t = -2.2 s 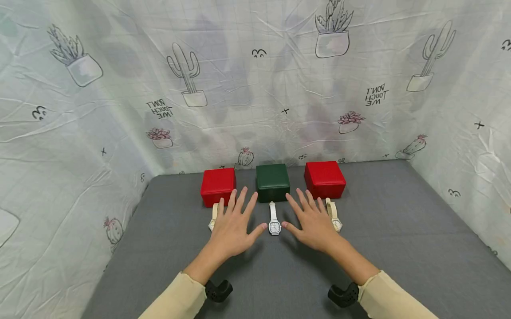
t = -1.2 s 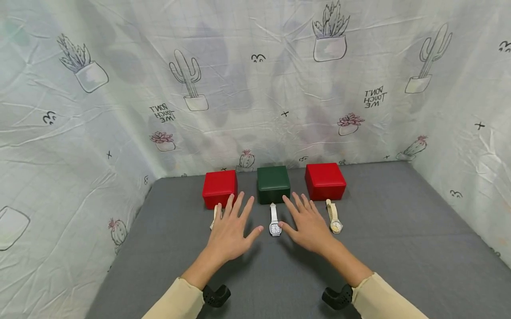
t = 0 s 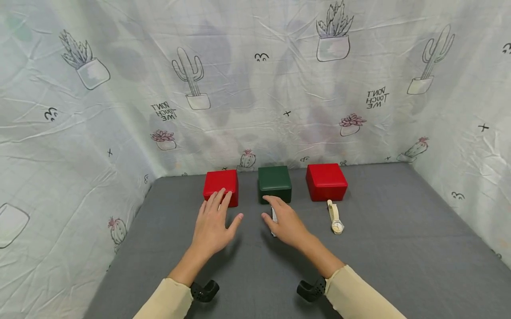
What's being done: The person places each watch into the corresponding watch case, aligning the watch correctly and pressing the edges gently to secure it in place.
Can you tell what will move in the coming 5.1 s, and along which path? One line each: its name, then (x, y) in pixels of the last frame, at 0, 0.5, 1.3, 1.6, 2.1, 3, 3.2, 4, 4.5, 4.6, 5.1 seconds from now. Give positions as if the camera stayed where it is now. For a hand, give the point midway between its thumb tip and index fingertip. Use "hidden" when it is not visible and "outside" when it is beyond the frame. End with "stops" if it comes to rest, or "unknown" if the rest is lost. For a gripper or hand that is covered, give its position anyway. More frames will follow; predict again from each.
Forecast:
left hand: (233, 205) (228, 205) (218, 202) (214, 200) (207, 196) (210, 194) (210, 193) (208, 191) (205, 182) (205, 180) (206, 178)
right hand: (260, 208) (251, 208) (240, 205) (236, 203) (234, 197) (231, 191) stops

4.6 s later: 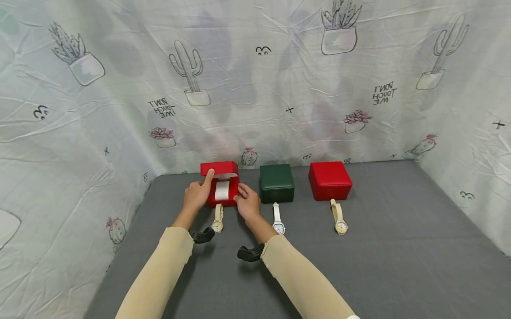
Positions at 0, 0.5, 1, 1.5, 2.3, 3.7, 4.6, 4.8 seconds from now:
white watch cushion: (222, 191) (222, 191) (222, 189) (222, 189) (222, 188) (206, 182) (197, 205) (199, 206)
left hand: (205, 179) (206, 177) (211, 187) (219, 190) (220, 188) (203, 180) (192, 202) (193, 204)
right hand: (233, 190) (233, 190) (233, 189) (231, 189) (231, 190) (228, 191) (217, 215) (214, 218)

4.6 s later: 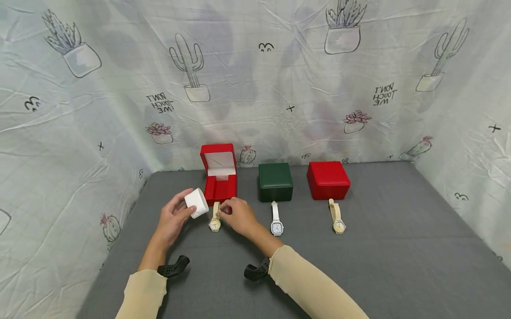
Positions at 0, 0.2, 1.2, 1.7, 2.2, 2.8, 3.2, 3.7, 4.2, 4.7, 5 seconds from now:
white watch cushion: (196, 203) (199, 205) (206, 203) (216, 196) (226, 198) (232, 201) (233, 202) stops
cream and gold watch: (215, 224) (215, 224) (224, 214) (235, 207) (240, 203) (244, 204) (243, 203) (243, 200) (244, 196) (244, 200) (244, 201)
left hand: (190, 200) (192, 202) (200, 199) (210, 194) (222, 195) (231, 200) (231, 202) (232, 201) (236, 202) (230, 197) (231, 197)
right hand: (215, 213) (213, 216) (220, 207) (232, 197) (236, 194) (241, 193) (240, 195) (240, 200) (242, 201) (239, 197) (243, 201)

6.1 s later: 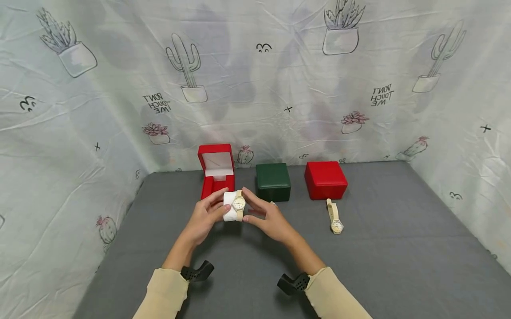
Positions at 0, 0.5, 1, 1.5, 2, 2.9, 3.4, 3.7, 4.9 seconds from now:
white watch cushion: (232, 206) (239, 207) (245, 206) (245, 210) (248, 211) (246, 212) (236, 205) (228, 197) (219, 187)
cream and gold watch: (239, 203) (244, 204) (250, 204) (249, 209) (251, 208) (246, 209) (236, 203) (228, 195) (220, 183)
left hand: (226, 200) (233, 200) (236, 205) (238, 209) (241, 211) (239, 212) (228, 205) (220, 198) (212, 186)
right hand: (240, 207) (243, 208) (247, 206) (247, 210) (247, 210) (240, 211) (237, 203) (230, 199) (228, 193)

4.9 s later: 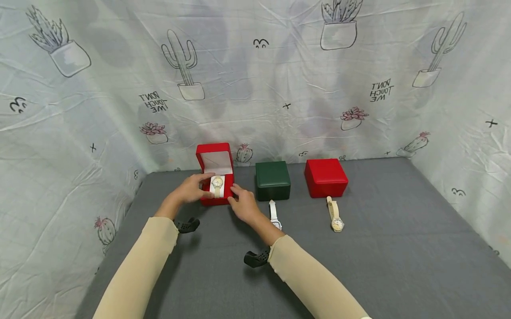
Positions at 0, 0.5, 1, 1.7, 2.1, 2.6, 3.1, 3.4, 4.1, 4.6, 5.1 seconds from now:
left hand: (211, 185) (208, 184) (190, 152) (199, 155) (198, 159) (197, 165) (197, 175) (198, 179) (202, 182) (235, 175) (256, 178)
right hand: (226, 192) (226, 195) (226, 196) (226, 192) (229, 183) (227, 178) (227, 181) (227, 183) (231, 186) (261, 172) (280, 176)

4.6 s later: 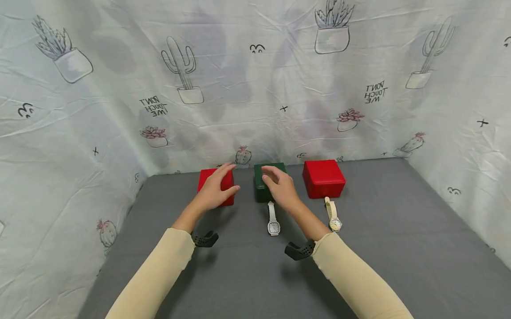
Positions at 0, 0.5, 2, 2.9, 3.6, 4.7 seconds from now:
left hand: (234, 176) (254, 179) (256, 173) (255, 160) (266, 181) (271, 177)
right hand: (259, 173) (279, 177) (282, 182) stops

